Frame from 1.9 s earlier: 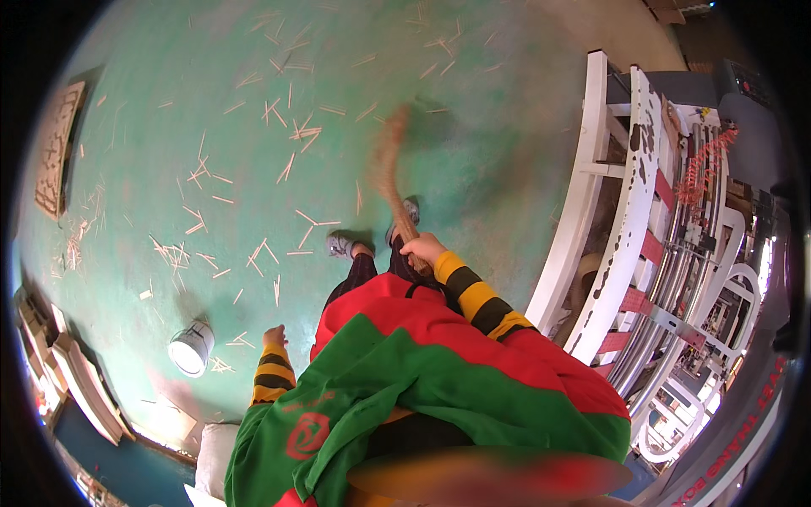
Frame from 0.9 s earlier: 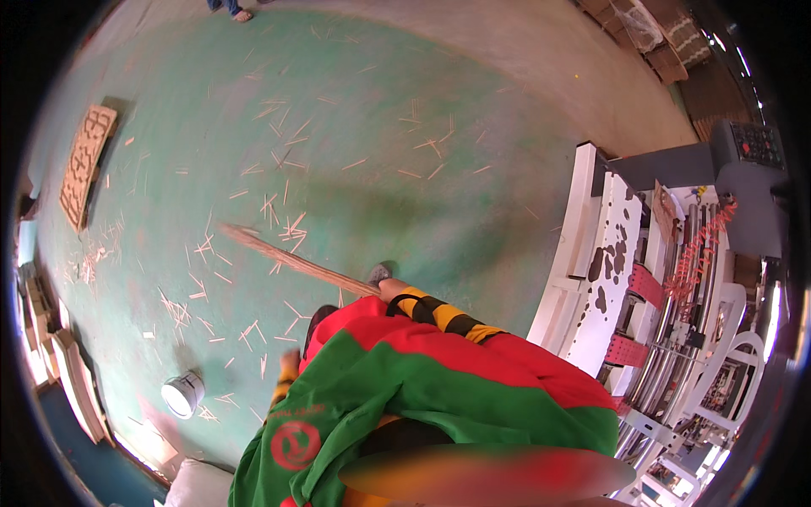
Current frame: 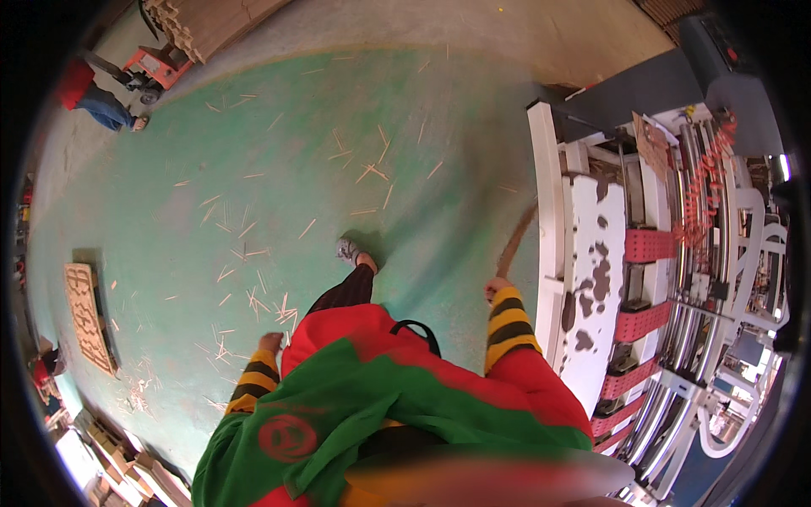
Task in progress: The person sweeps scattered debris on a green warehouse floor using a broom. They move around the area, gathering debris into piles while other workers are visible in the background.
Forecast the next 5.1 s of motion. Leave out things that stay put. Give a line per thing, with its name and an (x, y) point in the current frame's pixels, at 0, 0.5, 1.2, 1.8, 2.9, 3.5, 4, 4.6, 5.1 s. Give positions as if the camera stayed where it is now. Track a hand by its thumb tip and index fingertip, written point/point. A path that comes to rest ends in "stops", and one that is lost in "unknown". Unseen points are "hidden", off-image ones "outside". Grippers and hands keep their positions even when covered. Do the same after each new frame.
brown straw hand broom: (513, 243) (346, 232) (469, 87) (390, 94) (334, 216) (301, 158) (395, 46) (319, 62) (288, 54)
left hand: (283, 338)/(282, 339) (321, 247)/(318, 248) (357, 283)/(353, 286) (374, 281)/(368, 287) (299, 293)/(302, 296) (280, 278)/(285, 283) (271, 245)/(274, 250) (266, 221)/(268, 230) (255, 144)/(253, 154)
right hand: (486, 289)/(487, 291) (418, 276)/(420, 267) (475, 133)/(477, 136) (429, 136)/(432, 134) (421, 223)/(428, 220) (382, 202)/(387, 194) (405, 82)/(410, 82) (338, 112)/(341, 112) (344, 60)/(345, 59)

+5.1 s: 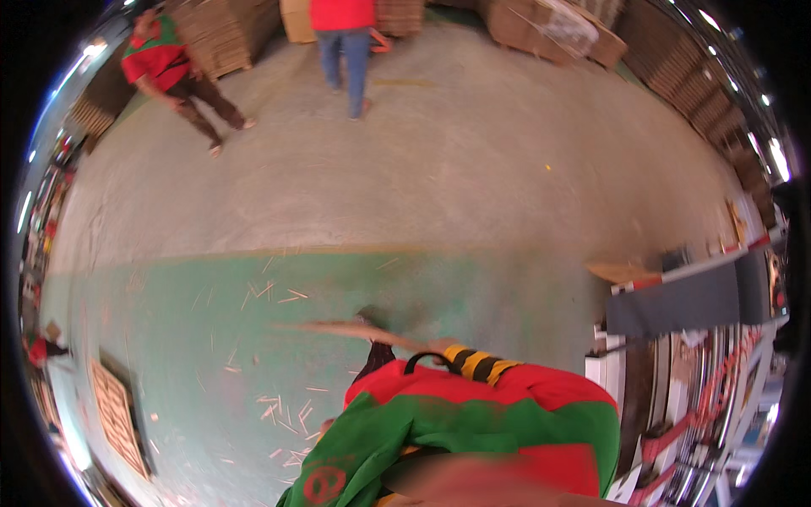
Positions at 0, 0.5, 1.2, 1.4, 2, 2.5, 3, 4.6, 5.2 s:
brown straw hand broom: (367, 333) (524, 267) (495, 189) (431, 177) (450, 136) (452, 100) (369, 132) (283, 98) (255, 112)
left hand: (342, 416)/(340, 420) (310, 274)/(312, 279) (369, 252)/(363, 255) (384, 235)/(378, 238) (364, 222)/(362, 229) (351, 186)/(349, 195) (390, 162)/(387, 172) (306, 164)/(310, 173) (319, 131)/(323, 139)
right hand: (434, 358)/(433, 351) (489, 306)/(488, 313) (468, 232)/(472, 233) (452, 219)/(456, 216) (479, 167)/(483, 170) (451, 125)/(453, 126) (413, 126)/(411, 126) (315, 95)/(317, 95) (268, 127)/(269, 127)

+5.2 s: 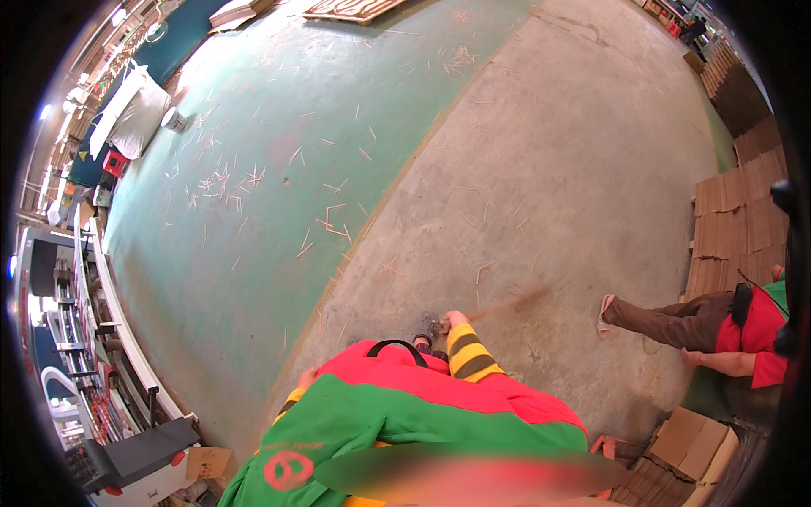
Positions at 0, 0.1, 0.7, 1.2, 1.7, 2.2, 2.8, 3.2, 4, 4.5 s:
brown straw hand broom: (501, 307) (491, 267) (517, 328) (448, 334) (404, 249) (504, 394) (517, 316) (516, 300) (347, 237) (349, 326)
left hand: (324, 375)/(323, 372) (324, 379)/(321, 377) (351, 328)/(347, 328) (314, 374)/(313, 378) (301, 363)/(303, 366) (312, 347)/(311, 348) (360, 308)/(358, 305) (339, 355)/(337, 358) (384, 373)/(388, 376) (443, 365)/(448, 368)
right hand: (447, 316)/(447, 317) (444, 306)/(445, 307) (489, 366)/(491, 369) (445, 326)/(447, 329) (406, 296)/(410, 298) (471, 404)/(471, 406) (491, 381)/(493, 381) (500, 301)/(503, 303) (407, 225)/(413, 225) (374, 278)/(372, 273)

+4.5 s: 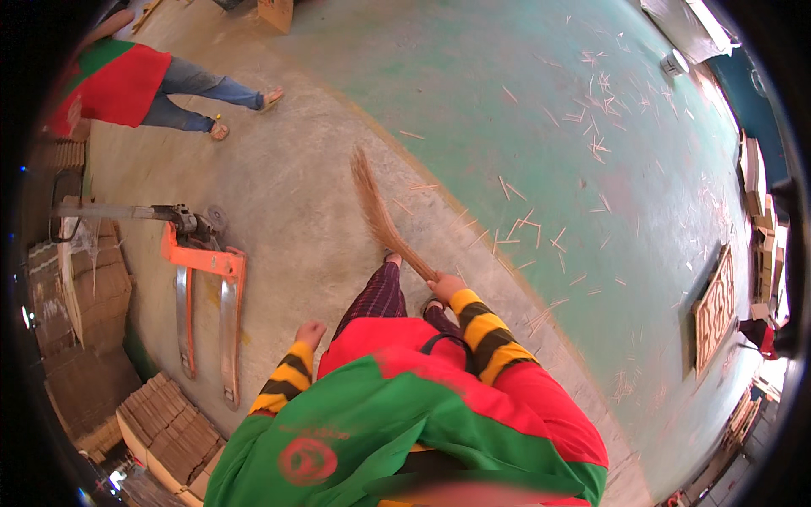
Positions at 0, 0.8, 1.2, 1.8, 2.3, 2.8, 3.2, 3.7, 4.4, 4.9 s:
brown straw hand broom: (388, 233) (544, 282) (496, 304) (549, 301) (370, 170) (506, 176) (499, 114) (495, 81) (595, 71) (553, 18)
left hand: (323, 326)/(320, 326) (372, 309)/(368, 307) (381, 294)/(375, 293) (365, 298)/(362, 298) (341, 260)/(338, 261) (313, 232)/(312, 240) (341, 171)/(340, 179) (397, 79)/(394, 85) (470, 9)/(466, 12) (506, 6)/(502, 5)
right hand: (432, 282)/(440, 276) (533, 349)/(539, 347) (518, 372)/(522, 367) (550, 360)/(556, 357) (427, 215)/(432, 208) (510, 232)/(516, 233) (504, 163)/(509, 169) (515, 119)/(517, 126) (587, 88)/(589, 98) (570, 48)/(568, 51)

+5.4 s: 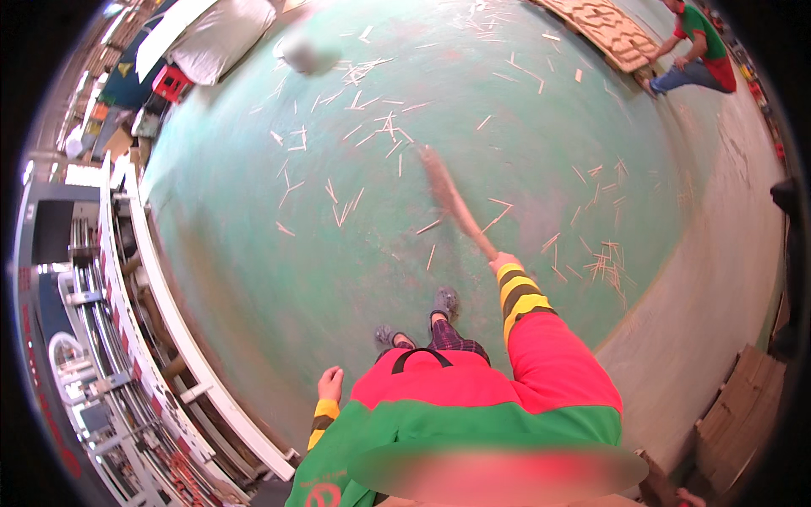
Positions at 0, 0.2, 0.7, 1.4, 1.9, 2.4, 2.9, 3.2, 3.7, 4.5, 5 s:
brown straw hand broom: (457, 209) (518, 195) (516, 327) (438, 230) (527, 238) (457, 362) (453, 391) (572, 301) (606, 294) (622, 397) (653, 304)
left hand: (340, 371)/(338, 369) (348, 335)/(345, 332) (368, 234)/(364, 234) (352, 213)/(347, 212) (423, 152)/(428, 145) unknown
right hand: (491, 264)/(499, 261) (525, 263)/(535, 260) (487, 386)/(495, 394) (456, 306)/(466, 309) (491, 315)/(496, 320) (383, 379)/(382, 387) (443, 363)/(438, 364) (522, 288)/(520, 291) (555, 316)/(552, 322) (611, 379)/(608, 381) (624, 332)/(622, 334)

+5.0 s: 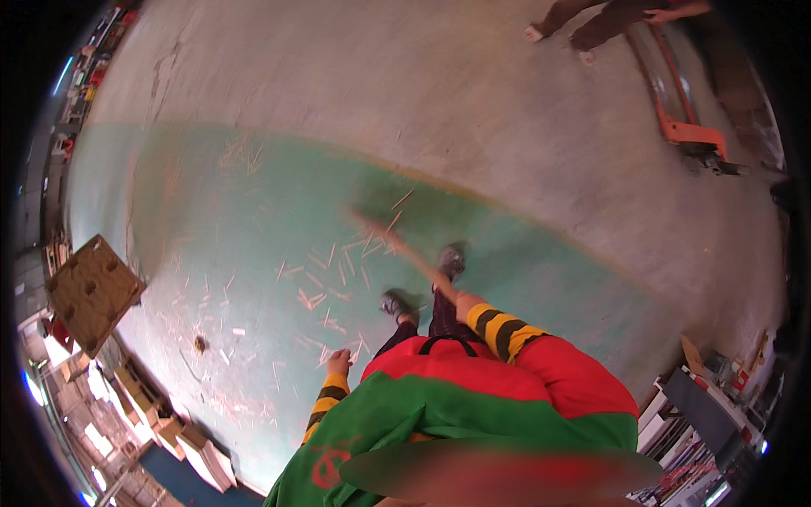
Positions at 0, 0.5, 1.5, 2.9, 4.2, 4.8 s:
brown straw hand broom: (405, 252) (473, 208) (584, 127) outside outside hidden
left hand: (348, 349)/(348, 351) (384, 242)/(377, 238) (421, 55)/(415, 61) outside unknown
right hand: (462, 308)/(464, 297) (518, 294)/(523, 290) (592, 137)/(582, 135) outside outside unknown

